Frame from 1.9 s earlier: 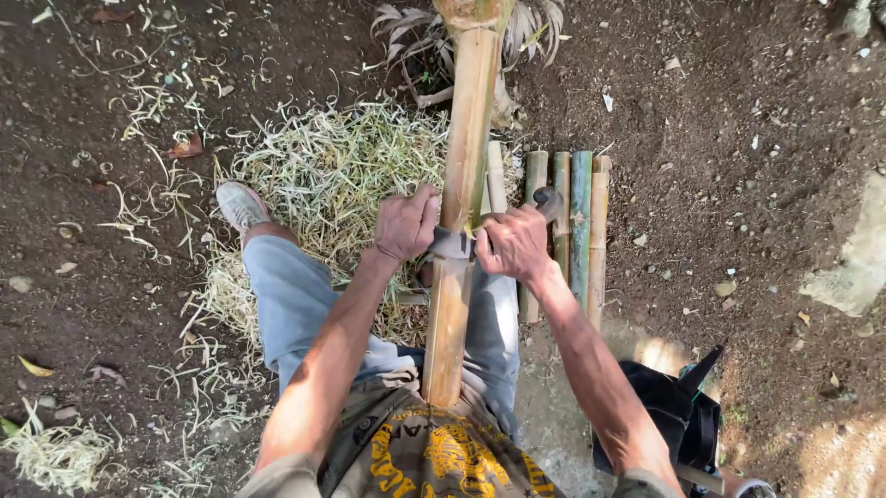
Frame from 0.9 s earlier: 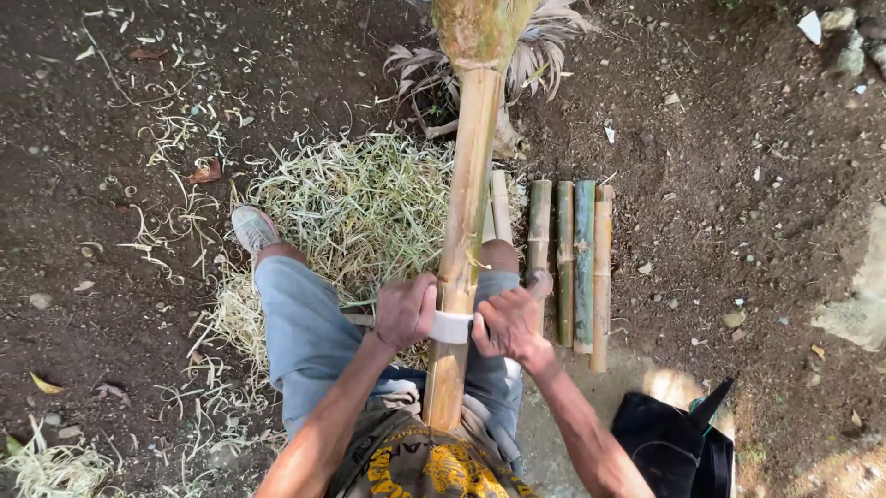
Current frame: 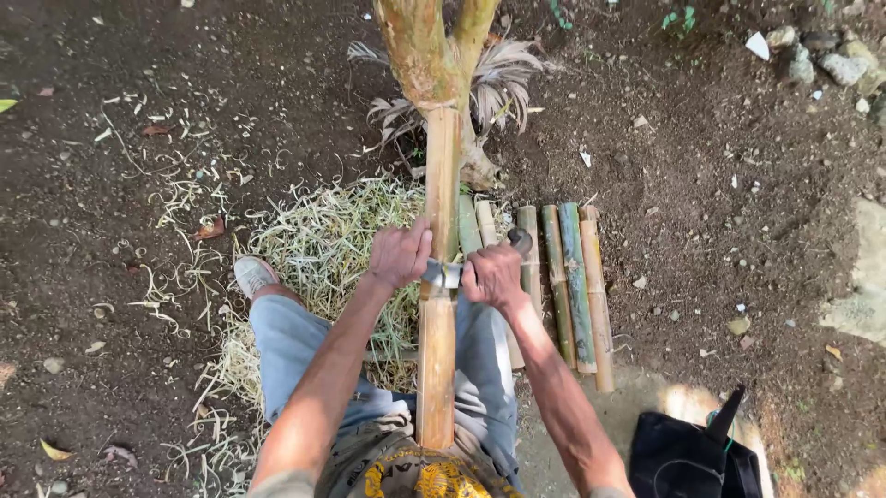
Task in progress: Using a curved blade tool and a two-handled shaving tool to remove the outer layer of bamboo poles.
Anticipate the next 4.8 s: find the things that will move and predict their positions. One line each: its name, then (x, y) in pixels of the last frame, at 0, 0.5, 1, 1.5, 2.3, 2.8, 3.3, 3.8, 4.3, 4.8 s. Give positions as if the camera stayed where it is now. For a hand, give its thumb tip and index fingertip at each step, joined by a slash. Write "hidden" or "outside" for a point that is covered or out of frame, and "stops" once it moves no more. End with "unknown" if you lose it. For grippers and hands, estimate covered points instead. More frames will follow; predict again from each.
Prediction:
curved blade knife with dark handle: (454, 275) (454, 289) (448, 278) (449, 295) (455, 343) (452, 339) (456, 335) (453, 306) (453, 288) (456, 272)
long shaved bamboo pole: (439, 284) (439, 284) (439, 280) (445, 277) (440, 265) stops
left hand: (426, 235)/(425, 231) (431, 249)/(429, 239) (449, 330)/(410, 299) (457, 342)/(432, 310) (422, 312)/(424, 301) (415, 303)/(419, 293) (418, 295)/(421, 288) (418, 270)/(419, 264) (417, 254)/(417, 251) (423, 242)/(420, 242)
right hand: (466, 268)/(472, 269) (467, 281)/(472, 286) (471, 275)/(471, 279) (464, 285)/(469, 290) (468, 330)/(485, 332) (469, 320)/(483, 323) (470, 310)/(480, 314) (467, 292)/(472, 292) (466, 275)/(476, 278) (468, 265)/(470, 264)

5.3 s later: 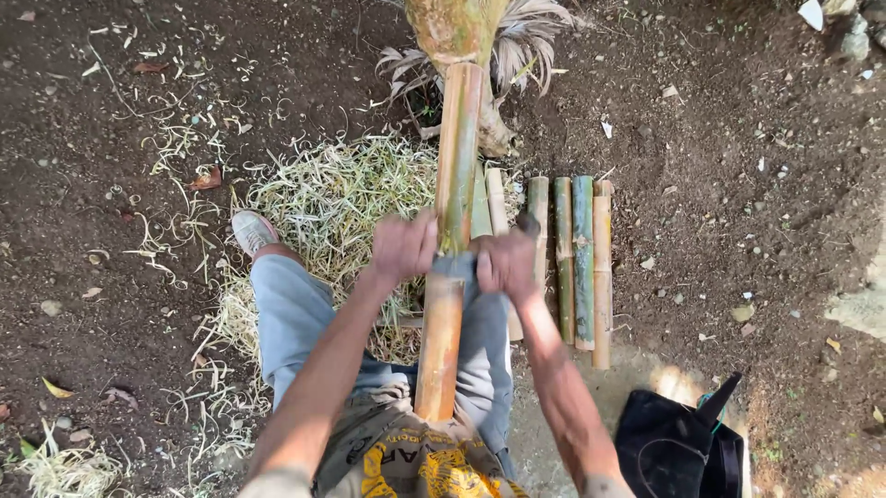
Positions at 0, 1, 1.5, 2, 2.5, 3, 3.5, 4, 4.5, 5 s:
curved blade knife with dark handle: (465, 266) (456, 290) (451, 323) (451, 322) (453, 295) (457, 266) (460, 248) (457, 225) (541, 262) (555, 328)
left hand: (433, 229)/(433, 224) (426, 250)/(425, 247) (414, 283)/(417, 272) (415, 274)/(416, 268) (416, 252)/(419, 248) (417, 228)/(419, 229) (423, 210)/(420, 214) (426, 193)/(422, 186) (435, 246)/(437, 222) (420, 228)/(409, 211)
right hand: (481, 257)/(480, 256) (472, 280)/(474, 279) (468, 307)/(476, 305) (467, 298)/(475, 297) (466, 277)/(473, 275) (470, 252)/(483, 256) (473, 236)/(483, 240) (471, 222)/(484, 225) (534, 262)/(531, 281) (542, 343)/(530, 359)

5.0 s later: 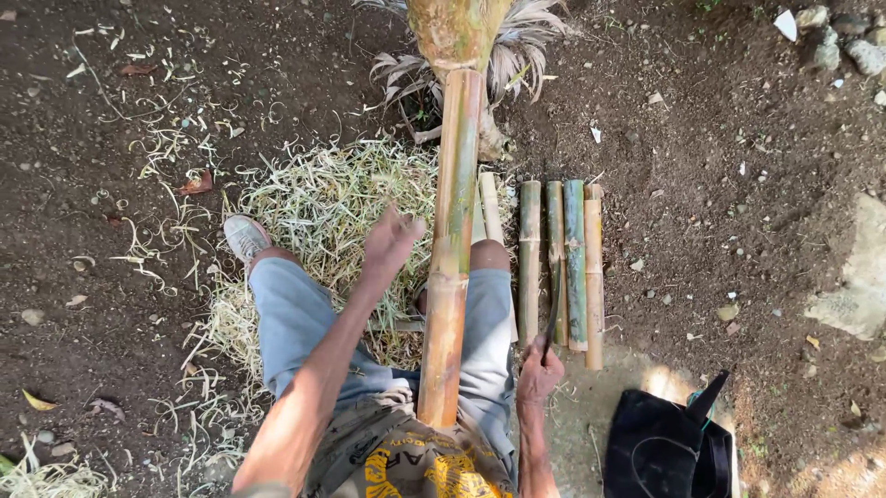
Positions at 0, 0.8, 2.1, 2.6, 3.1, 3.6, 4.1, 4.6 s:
curved blade knife with dark handle: (550, 325) (548, 285) (455, 293) (455, 265) (451, 310) (452, 287) (450, 309) (454, 289)
left hand: (418, 226)/(406, 208) (463, 309)/(427, 267) (420, 263)/(425, 249) (420, 234)/(424, 226) (415, 277)/(418, 266) (418, 250)/(420, 242) (419, 267)/(422, 258) (425, 254)/(426, 245)
right hand: (537, 340)/(526, 356) (569, 315)/(538, 313) (467, 283)/(478, 285) (466, 255)/(474, 260) (463, 296)/(472, 295) (464, 273)/(472, 272) (464, 285)/(469, 285) (464, 271)/(470, 271)

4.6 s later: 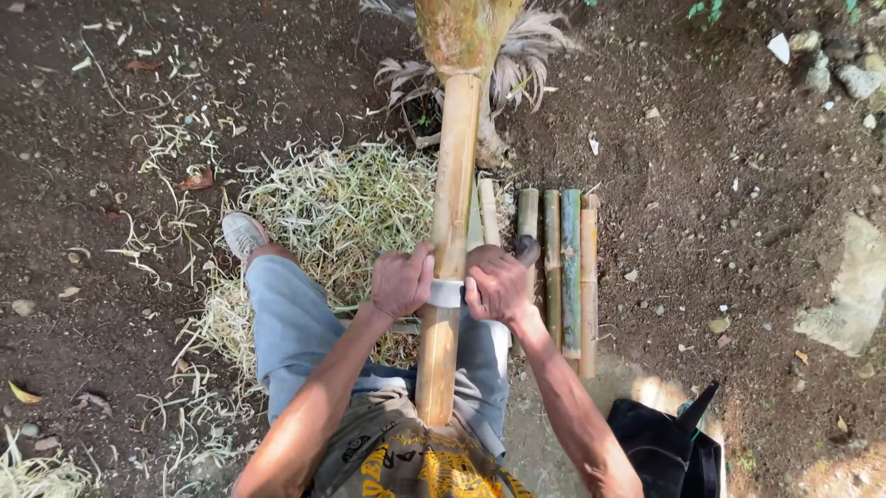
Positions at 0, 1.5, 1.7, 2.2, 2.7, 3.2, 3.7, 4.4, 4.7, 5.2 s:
curved blade knife with dark handle: (457, 293) (454, 252) (456, 242) (498, 253) (477, 278) (462, 316) (462, 286) (460, 306) (460, 314) (458, 304)
left hand: (429, 257)/(430, 248) (421, 216)/(423, 216) (424, 204)/(427, 195) (439, 329)/(426, 286) (452, 326)/(417, 284) (437, 282)/(434, 277) (434, 256)/(430, 254) (432, 272)/(429, 273) (431, 274)/(431, 270) (423, 263)/(425, 260)
right hand: (467, 276)/(473, 276) (467, 247)/(480, 247) (467, 234)/(479, 237) (516, 261)/(510, 277) (504, 272)/(503, 288) (472, 298)/(484, 304) (475, 275)/(481, 276) (472, 293)/(480, 295) (474, 289)/(479, 289) (471, 286)/(479, 286)

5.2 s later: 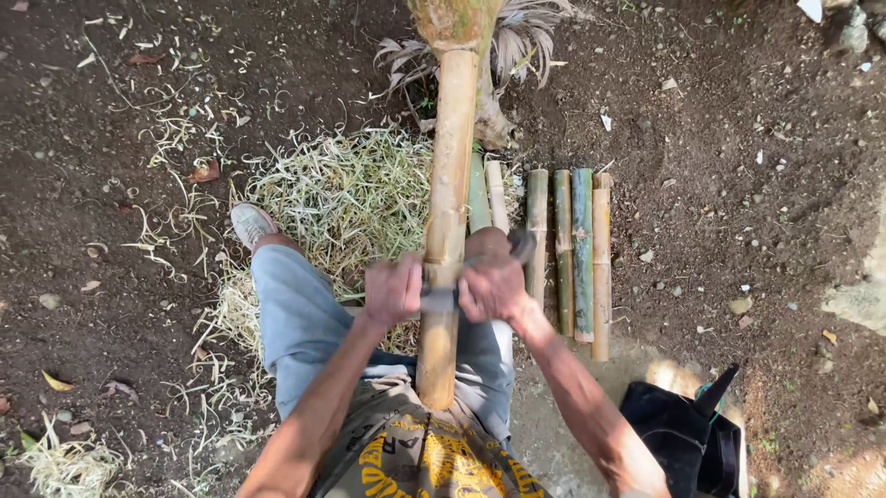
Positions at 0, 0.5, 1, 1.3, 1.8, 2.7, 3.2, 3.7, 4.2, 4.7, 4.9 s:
curved blade knife with dark handle: (451, 297) (452, 256) (454, 235) (448, 319) (448, 297) (452, 254) (456, 260) (458, 266) (456, 227) (458, 226) (468, 244)
left hand: (416, 257)/(417, 253) (417, 223)/(419, 220) (418, 203)/(419, 206) (413, 281)/(415, 275) (412, 260)/(416, 255) (417, 217)/(420, 210) (423, 216)/(423, 216) (429, 220)/(427, 215) (430, 182)/(423, 183) (433, 183)/(431, 162) (423, 218)/(414, 186)
right hand: (463, 278)/(472, 278) (463, 242)/(474, 244) (468, 224)/(480, 230) (462, 299)/(467, 290) (461, 279)/(470, 273) (466, 237)/(478, 242) (468, 238)/(479, 245) (470, 242)/(473, 246) (471, 211)/(476, 219) (472, 214)/(478, 222) (484, 233)/(487, 247)

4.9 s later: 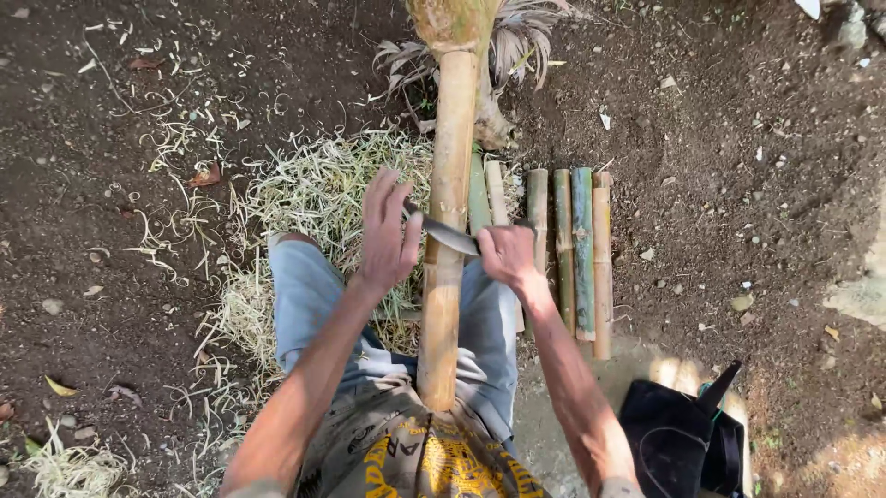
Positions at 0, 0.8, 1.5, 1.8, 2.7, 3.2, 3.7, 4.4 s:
curved blade knife with dark handle: (465, 243) (550, 275) (539, 301) (536, 315) (523, 324) (521, 331) (524, 315) (455, 319)
long shaved bamboo pole: (447, 228) (445, 240) (443, 244) (443, 246) (444, 246) (444, 250) (438, 247) (433, 245)
left hand: (420, 218)/(411, 186) (455, 306)/(444, 278) (446, 309)/(440, 291) (447, 306)/(439, 287) (433, 315)/(412, 266) (431, 333)/(426, 328) (450, 335)/(423, 293) (411, 276)/(410, 254)
right hand: (481, 232)/(485, 245) (555, 301)/(525, 292) (551, 322)/(548, 323) (544, 334)/(544, 343) (522, 345)/(531, 356) (521, 350)/(524, 350) (521, 334)/(528, 331) (459, 328)/(465, 300)

